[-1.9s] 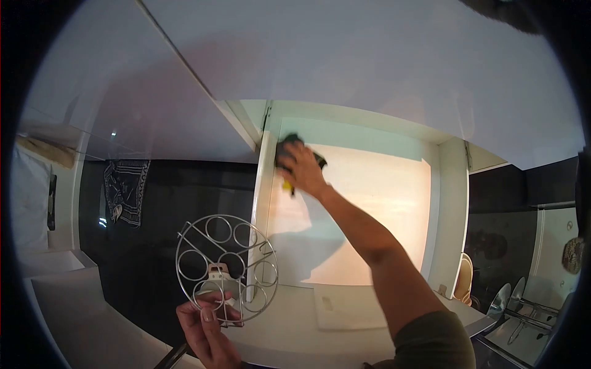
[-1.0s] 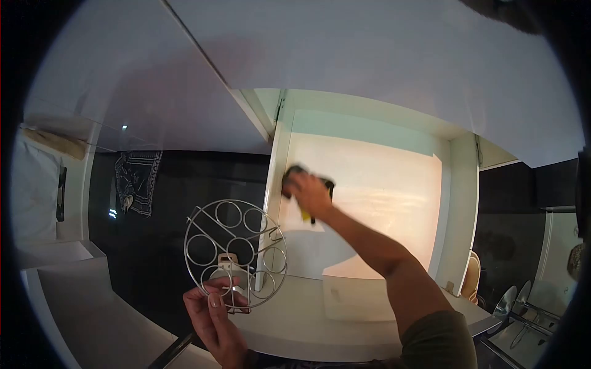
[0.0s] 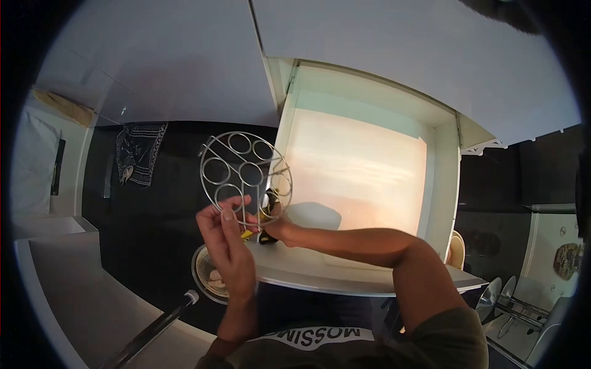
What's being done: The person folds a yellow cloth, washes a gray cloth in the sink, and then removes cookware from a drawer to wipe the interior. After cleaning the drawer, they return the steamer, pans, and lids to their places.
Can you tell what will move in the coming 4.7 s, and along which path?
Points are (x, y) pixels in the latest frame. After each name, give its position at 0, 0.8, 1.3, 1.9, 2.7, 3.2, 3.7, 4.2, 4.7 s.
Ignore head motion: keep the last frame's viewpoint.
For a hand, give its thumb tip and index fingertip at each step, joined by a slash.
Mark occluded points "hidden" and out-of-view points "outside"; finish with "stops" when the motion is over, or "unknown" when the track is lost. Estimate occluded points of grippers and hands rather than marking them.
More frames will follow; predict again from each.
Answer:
round wire steamer rack: (246, 177) (260, 180) (284, 174) (336, 135) (333, 121) stops
gray and yellow cloth: (268, 217) (381, 197) (302, 154) (413, 168) (397, 226) (405, 199) (403, 131) (402, 236) (350, 195)
white cutting board: (356, 260) (356, 260) (356, 260) (356, 260) (382, 258) (385, 242) (346, 174) (345, 159) (347, 144)
left hand: (227, 210)/(230, 204) (231, 208)/(235, 205) (239, 204)/(244, 203) (315, 135)/(314, 137) (376, 270)/(388, 247) (370, 243)/(377, 237) (330, 203)/(339, 185) (313, 195)/(325, 175) (305, 193)/(314, 167)
right hand: (256, 222)/(266, 207) (388, 206)/(378, 194) (299, 164)/(294, 153) (413, 173)/(416, 161) (401, 235)/(397, 235) (410, 210)/(400, 203) (396, 139)/(399, 124) (404, 246)/(400, 229) (350, 202)/(335, 197)

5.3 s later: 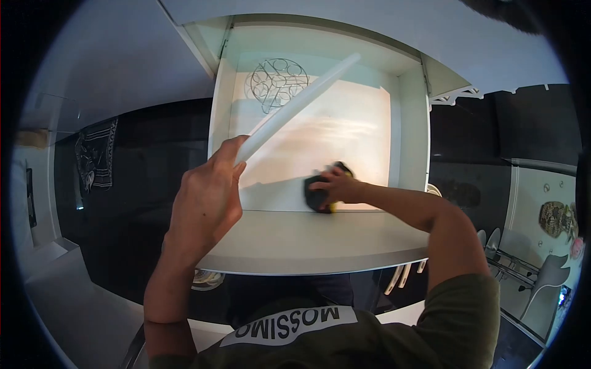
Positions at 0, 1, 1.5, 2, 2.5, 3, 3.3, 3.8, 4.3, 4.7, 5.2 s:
gray and yellow cloth: (324, 189) (308, 237) (248, 271) (448, 253) (378, 281) (319, 281) (454, 263) (465, 272) (432, 272) (250, 294) (223, 350)
white cutting board: (295, 109) (276, 166) (287, 176) (287, 195) (277, 203) (287, 204) (294, 207) (294, 207) (284, 214) (275, 237) (289, 108)
left hand: (239, 164)/(245, 141) (242, 170)/(242, 150) (241, 170)/(242, 149) (244, 176)/(247, 153) (248, 180)/(250, 155) (249, 180)/(252, 157) (249, 182)/(250, 166) (249, 182)/(251, 161) (247, 179)/(256, 154) (238, 195)/(243, 168) (213, 134)/(225, 102)
right hand: (333, 200)/(325, 210) (312, 253)/(307, 235) (239, 277)/(236, 267) (450, 265)/(450, 259) (367, 292)/(357, 288) (313, 292)/(296, 290) (452, 270)/(456, 266) (463, 274)/(476, 268) (426, 279)/(439, 269) (216, 301)/(206, 296) (246, 343)/(186, 339)

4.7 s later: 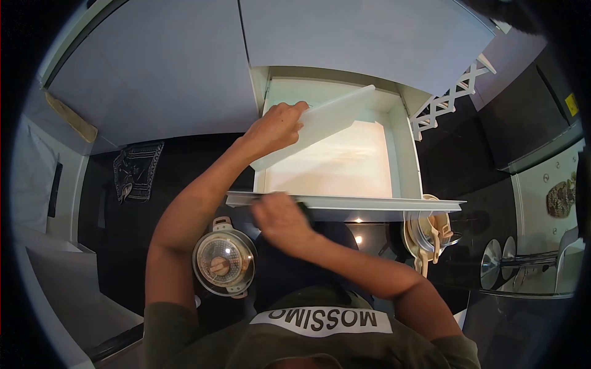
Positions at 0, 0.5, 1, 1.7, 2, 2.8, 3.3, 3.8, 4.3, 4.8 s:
gray and yellow cloth: (294, 208) (283, 184) (335, 152) (385, 205) (411, 204) (446, 180) (413, 157) (411, 172) (403, 112) (411, 175)
white cutting board: (319, 123) (322, 80) (307, 81) (348, 165) (353, 183) (366, 199) (370, 195) (365, 191) stops
left hand: (298, 126)/(301, 116) (293, 94)/(298, 86) (274, 101)/(278, 92) (313, 170)/(327, 160) (332, 193)/(350, 184) (356, 203)/(362, 199) (355, 200)/(355, 196) (357, 197)/(354, 191) (344, 197)/(340, 204) (345, 199)/(346, 192)
right hand: (264, 220)/(259, 208) (298, 190)/(262, 167) (327, 163)/(326, 149) (388, 210)/(377, 210) (407, 208)/(398, 208) (447, 178)/(437, 171) (415, 167)/(407, 159) (411, 174)/(406, 175) (390, 111)/(393, 109) (410, 181)/(408, 184)

